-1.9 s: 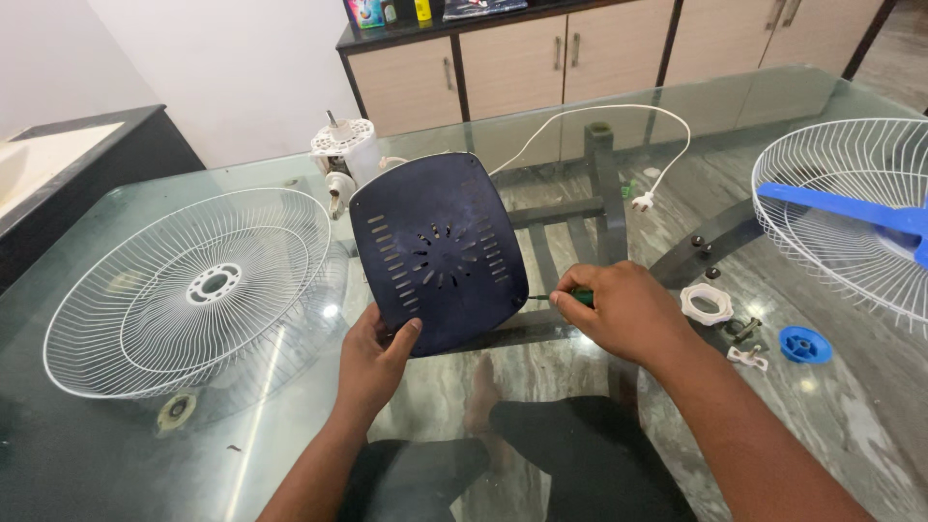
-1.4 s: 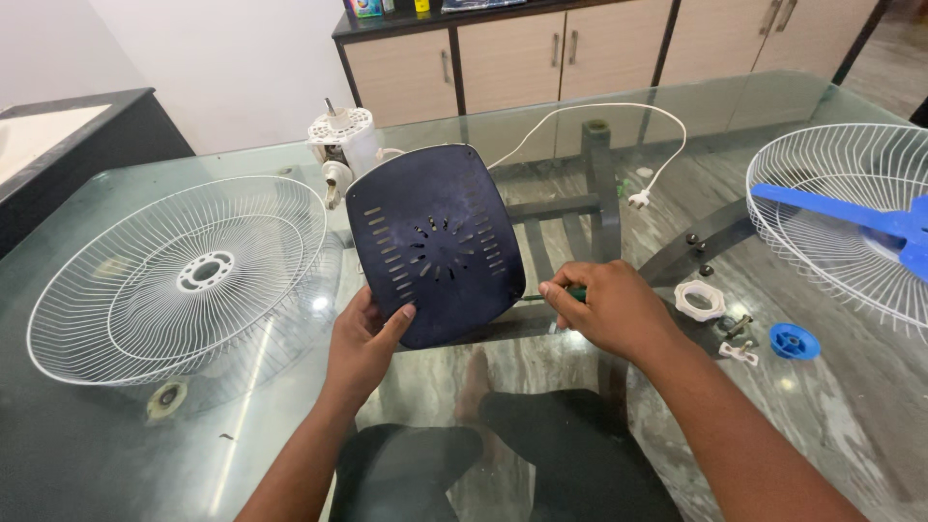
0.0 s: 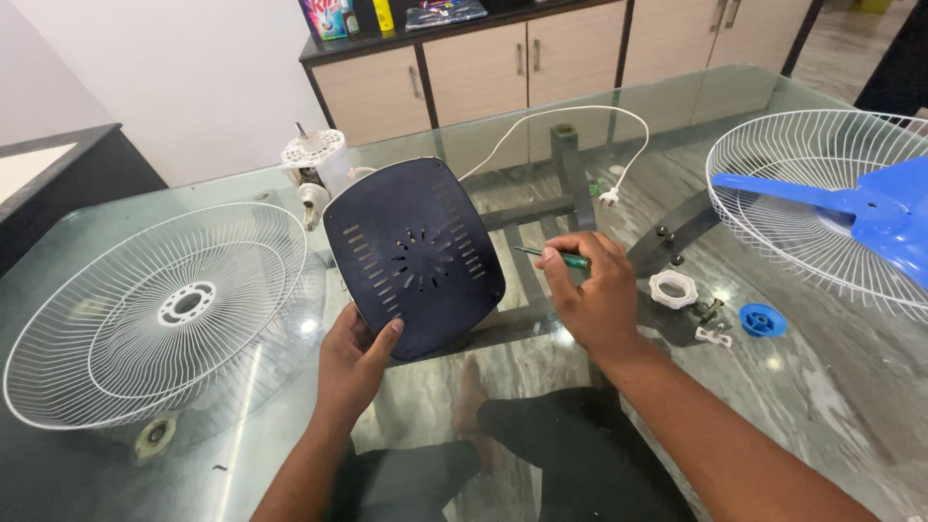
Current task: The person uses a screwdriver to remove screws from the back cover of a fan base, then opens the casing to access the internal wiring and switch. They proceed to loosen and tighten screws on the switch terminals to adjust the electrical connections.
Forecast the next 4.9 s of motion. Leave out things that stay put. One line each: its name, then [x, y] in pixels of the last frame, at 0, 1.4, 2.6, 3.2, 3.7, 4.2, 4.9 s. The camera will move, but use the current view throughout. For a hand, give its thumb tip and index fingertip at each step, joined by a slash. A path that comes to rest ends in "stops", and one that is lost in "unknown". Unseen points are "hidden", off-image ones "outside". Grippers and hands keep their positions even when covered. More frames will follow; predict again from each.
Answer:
green-handled screwdriver: [560, 258] [538, 290] [542, 294] [534, 300] [533, 303] [530, 305] [526, 310]
left hand: [397, 322]/[389, 298] [399, 315]/[396, 303] [406, 320]/[400, 311] [411, 325]/[413, 319] [409, 328]/[410, 318] [407, 328]/[406, 320] [401, 332]/[400, 323]
right hand: [547, 253]/[549, 252] [527, 303]/[525, 291] [525, 288]/[532, 308] [522, 293]/[525, 317] [515, 299]/[521, 317] [518, 308]/[518, 299] [515, 304]/[524, 306]

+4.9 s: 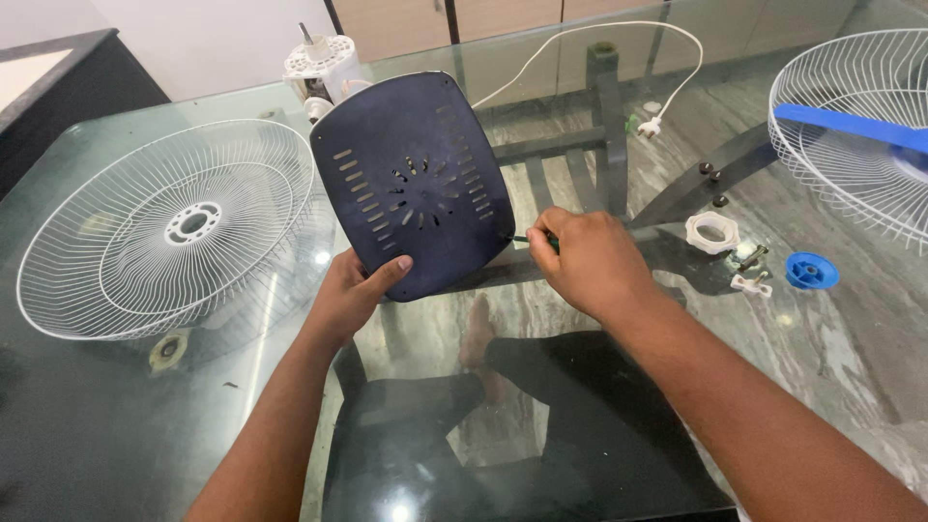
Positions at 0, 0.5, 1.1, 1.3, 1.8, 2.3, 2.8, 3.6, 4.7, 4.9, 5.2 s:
right hand: [533, 234]/[543, 237] [528, 243]/[527, 226] [527, 247]/[530, 222] [528, 249]/[528, 227] [531, 249]/[530, 231] [531, 243]/[536, 240] [528, 242]/[539, 241] [537, 248]/[537, 230] [530, 245]/[535, 231] [530, 246]/[535, 234] [527, 245]/[542, 227]

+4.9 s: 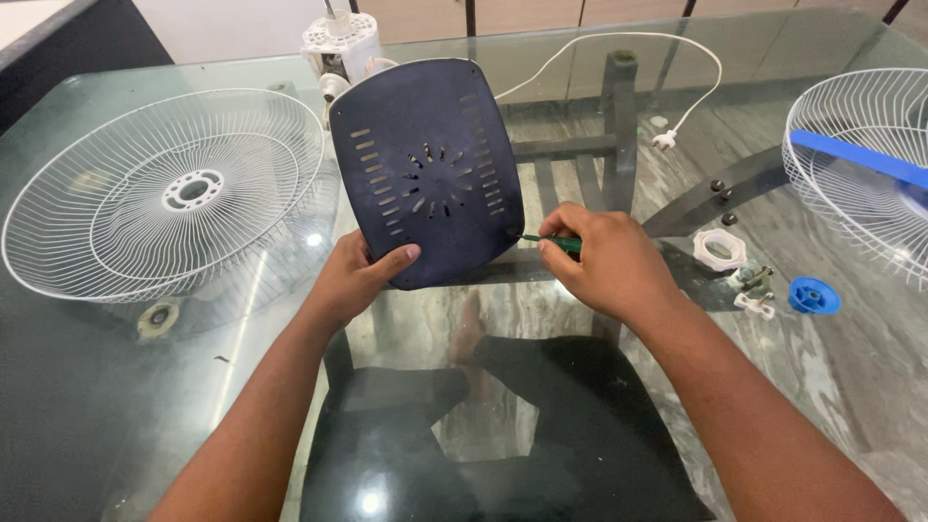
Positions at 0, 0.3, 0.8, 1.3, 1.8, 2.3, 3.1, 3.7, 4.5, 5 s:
green-handled screwdriver: [558, 242] [554, 243] [545, 238] [534, 240] [547, 239] [552, 241] [551, 243] [546, 241] [544, 241] [555, 229]
right hand: [545, 248]/[550, 237] [541, 247]/[557, 231] [550, 232]/[541, 234] [540, 253]/[532, 220] [544, 236]/[555, 209] [538, 234]/[562, 251] [529, 240]/[547, 244] [534, 236]/[546, 236] [531, 247]/[535, 238] [547, 215]/[551, 214]

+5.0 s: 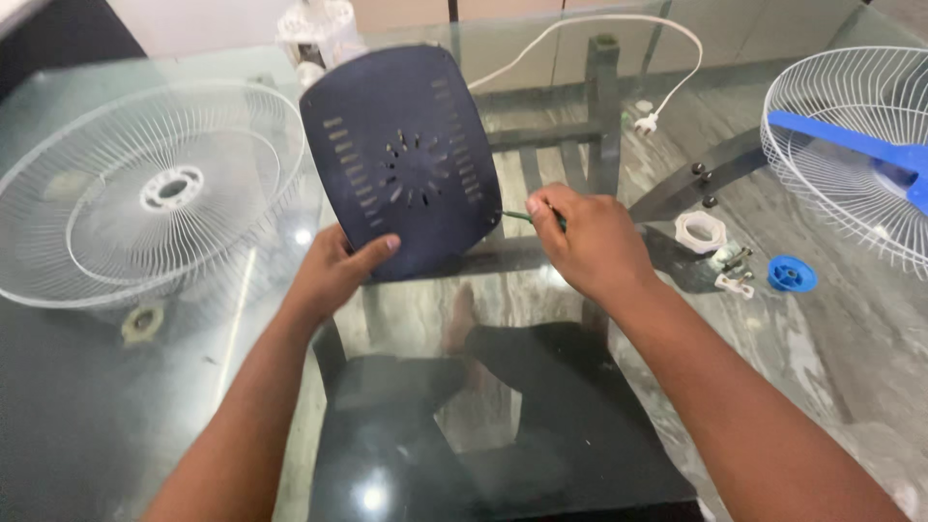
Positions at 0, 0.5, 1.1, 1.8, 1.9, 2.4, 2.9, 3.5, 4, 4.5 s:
right hand: [533, 205]/[537, 204] [525, 227]/[533, 221] [529, 235]/[523, 222] [519, 235]/[527, 229] [517, 238]/[522, 228] [526, 237]/[533, 223] [526, 237]/[531, 226] [529, 228]/[536, 227] [528, 226]/[534, 227] [523, 238]/[534, 220]

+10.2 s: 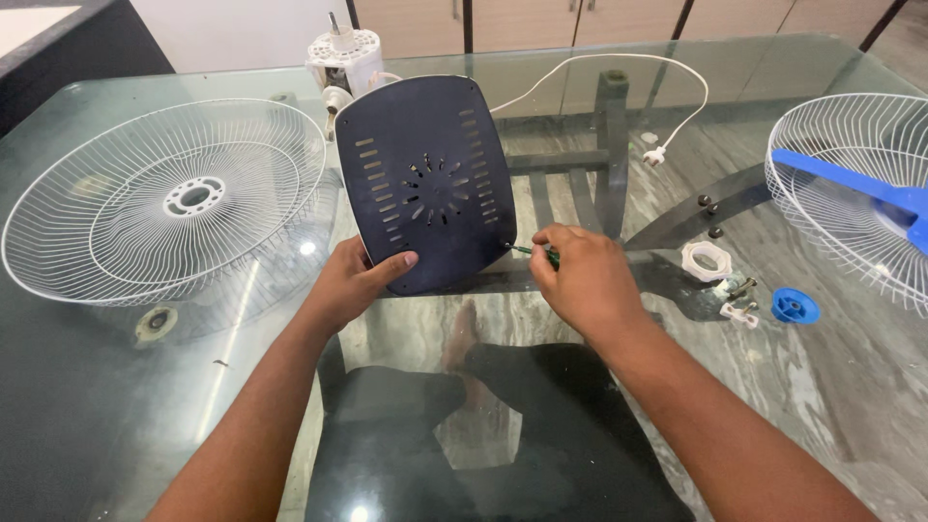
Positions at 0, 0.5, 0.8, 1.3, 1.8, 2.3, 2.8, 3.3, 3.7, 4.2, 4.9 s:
green-handled screwdriver: [545, 254] [543, 252] [545, 254] [537, 257] [551, 250] [543, 247] [522, 246] [557, 236] [573, 230] [585, 227] [678, 195]
small black rubber foot with screw: [508, 245] [508, 245] [508, 245] [508, 245] [508, 245] [508, 245] [514, 252] [528, 245] [548, 240] [564, 234] hidden
right hand: [534, 248]/[538, 239] [535, 258]/[532, 243] [535, 248]/[543, 245] [527, 262]/[526, 249] [541, 254]/[544, 242] [531, 265]/[545, 258] [512, 259]/[517, 239] [529, 250]/[538, 238] [541, 245]/[548, 236] [563, 226]/[570, 227] [660, 199]/[668, 192]

